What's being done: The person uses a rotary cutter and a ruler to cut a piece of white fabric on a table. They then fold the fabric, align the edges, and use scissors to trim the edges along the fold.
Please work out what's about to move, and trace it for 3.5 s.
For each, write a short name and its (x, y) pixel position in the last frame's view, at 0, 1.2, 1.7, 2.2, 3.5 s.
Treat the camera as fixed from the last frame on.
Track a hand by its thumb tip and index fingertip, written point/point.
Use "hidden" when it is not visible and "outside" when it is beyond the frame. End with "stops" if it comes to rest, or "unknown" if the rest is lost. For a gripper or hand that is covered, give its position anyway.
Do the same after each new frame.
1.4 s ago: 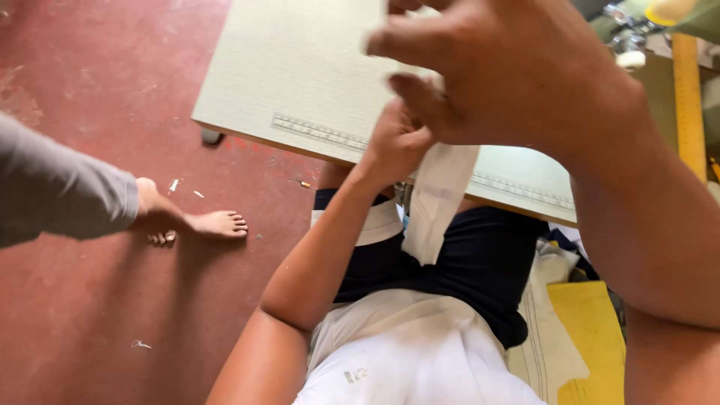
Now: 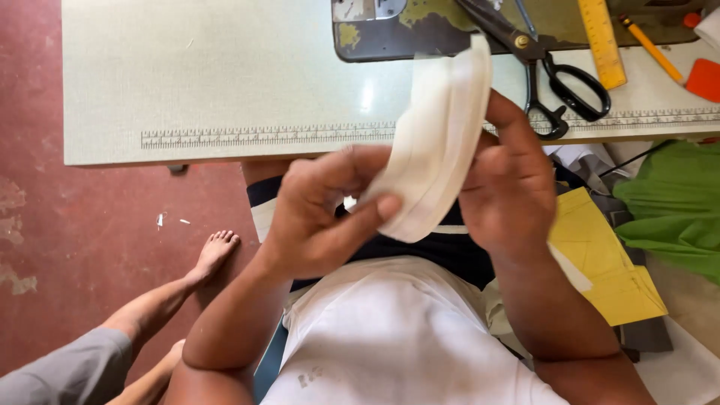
white folded fabric strip: (439, 141) (353, 89) (351, 81) (337, 79) (340, 77)
black thread snips: hidden hidden (466, 72) (412, 106) (408, 121)
left hand: (394, 200)/(402, 158) (370, 123)/(363, 124) (363, 110)/(356, 118) (347, 95)/(342, 115) (358, 106)/(351, 109)

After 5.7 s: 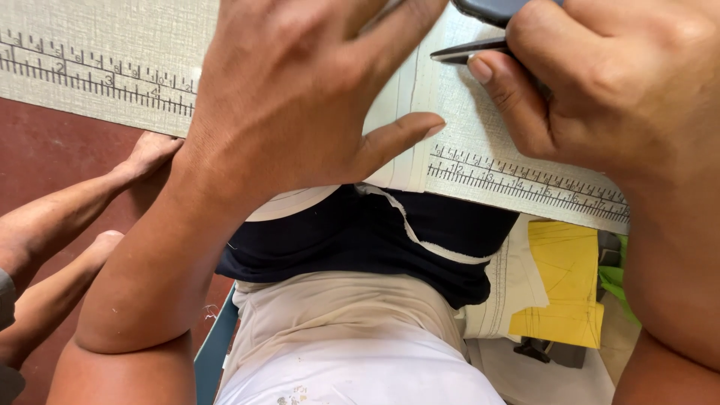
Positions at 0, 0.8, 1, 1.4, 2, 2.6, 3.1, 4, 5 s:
white folded fabric strip: hidden (407, 93) (406, 94) (405, 94) (407, 92) (416, 118) (405, 92) (396, 98) (396, 100)
black thread snips: (486, 49) (488, 79) (475, 89) (480, 81) (482, 81) (476, 76) (479, 80) (478, 73) (473, 86)
right hand: (483, 43)/(555, 68) (478, 65)/(553, 93) (464, 77)/(546, 98) (469, 68)/(549, 97) (468, 72)/(550, 98) (467, 66)/(549, 102) (474, 73)/(548, 95) (465, 66)/(549, 92) (461, 80)/(541, 98)

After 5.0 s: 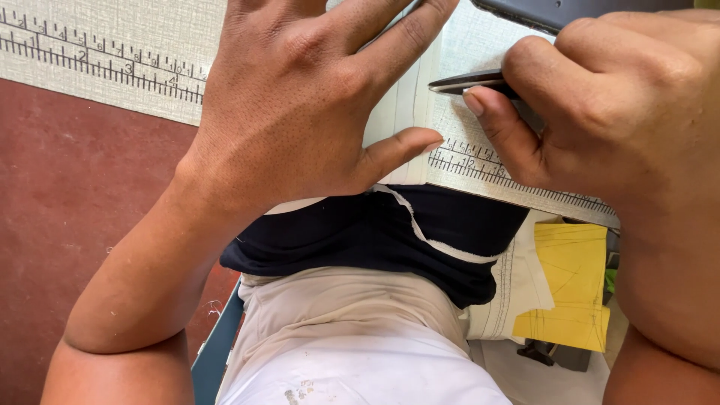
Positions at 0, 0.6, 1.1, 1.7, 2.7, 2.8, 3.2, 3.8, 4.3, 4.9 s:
white folded fabric strip: (406, 92) (404, 95) (405, 89) (405, 93) (410, 93) (408, 93) (408, 107) (410, 89) stops
black thread snips: (483, 81) (472, 80) (480, 73) (476, 83) (481, 87) (478, 87) (474, 73) (480, 98) (475, 93) (472, 96)
left hand: (442, 131)/outside (448, 123)/outside (458, 126)/outside (458, 125)/outside (461, 117)/outside (457, 115)/outside (454, 150)/(440, 21) (452, 133)/outside stops
right hand: (471, 75)/(551, 94) (462, 71)/(545, 103) (472, 68)/(553, 92) (466, 78)/(548, 99) (471, 82)/(552, 102) (468, 81)/(551, 103) (468, 63)/(550, 101) (471, 88)/(552, 112) (462, 90)/(545, 115) (461, 89)/(542, 114)

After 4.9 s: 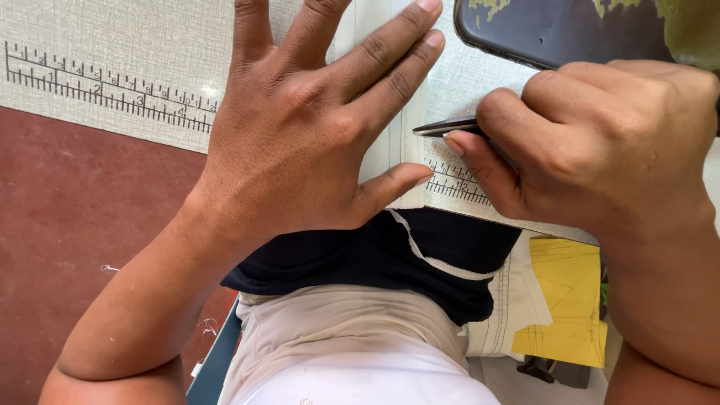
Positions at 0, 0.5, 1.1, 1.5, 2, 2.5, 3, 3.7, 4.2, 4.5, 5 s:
white folded fabric strip: (402, 126) (405, 117) (403, 125) (412, 137) (407, 124) (407, 122) (408, 150) (403, 119) (403, 117) (400, 116) (399, 136)
black thread snips: (464, 126) (479, 94) (472, 110) (474, 98) (476, 123) (476, 126) (470, 116) (474, 119) (476, 119) (468, 118) (474, 106)
left hand: (443, 163)/(433, 36) (448, 149)/(422, 29) (440, 145)/(428, 31) (448, 163)/(431, 51) (444, 146)/(431, 32) (442, 147)/(429, 32) (446, 168)/(424, 68) (433, 148)/(431, 21) (436, 148)/(433, 20) (439, 144)/(434, 15) (444, 163)/(430, 45)
right hand: (453, 120)/(529, 143) (466, 90)/(545, 117) (460, 109)/(538, 129) (458, 100)/(537, 123) (468, 121)/(542, 136) (466, 125)/(540, 137) (457, 111)/(532, 133) (469, 120)/(541, 131) (468, 115)/(543, 131) (458, 116)/(537, 131) (465, 100)/(542, 124)

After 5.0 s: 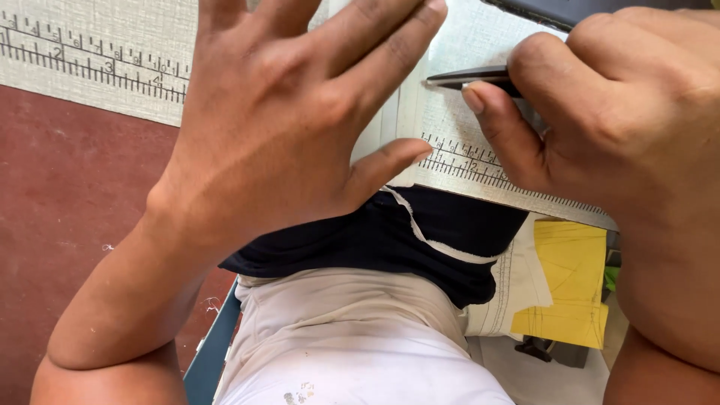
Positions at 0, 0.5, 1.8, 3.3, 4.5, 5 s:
black thread snips: (484, 78) (482, 94) (484, 110) (490, 95) (477, 99) (488, 90)
left hand: (450, 141)/(436, 1) (444, 136)/outside (450, 148)/(440, 4) (458, 133)/(432, 16) (457, 129)/(430, 23) (452, 118)/outside
right hand: (474, 70)/(560, 98) (473, 88)/(556, 109) (475, 104)/(561, 121) (473, 93)/(565, 110) (460, 94)/(546, 120) (474, 88)/(567, 111)

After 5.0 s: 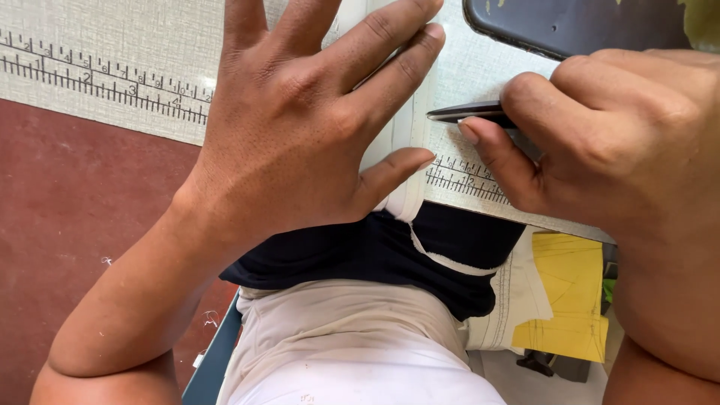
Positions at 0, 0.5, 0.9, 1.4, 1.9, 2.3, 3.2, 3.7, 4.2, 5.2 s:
white folded fabric strip: (405, 124) (404, 125) (405, 128) (380, 28) (408, 127) (405, 130) (402, 153) (406, 138) stops
black thread snips: (481, 113) (478, 118) (482, 118) (468, 116) (484, 111) (483, 118) (476, 114) (485, 128) (475, 129) (480, 143)
left hand: (448, 139)/(429, 34) (444, 141)/(426, 32) (447, 145)/(425, 32) (437, 137)/(430, 61) (453, 151)/(436, 32) (453, 151)/(436, 27) (450, 183)/(438, 63) (455, 175)/(445, 26) (455, 176)/(446, 29) (436, 158)/(437, 36)
right hand: (468, 110)/(555, 132) (462, 114)/(547, 134) (467, 116)/(552, 136) (457, 113)/(539, 140) (470, 104)/(554, 128) (471, 113)/(550, 135) (467, 104)/(545, 134) (471, 123)/(551, 137) (459, 129)/(542, 144) (468, 140)/(547, 147)

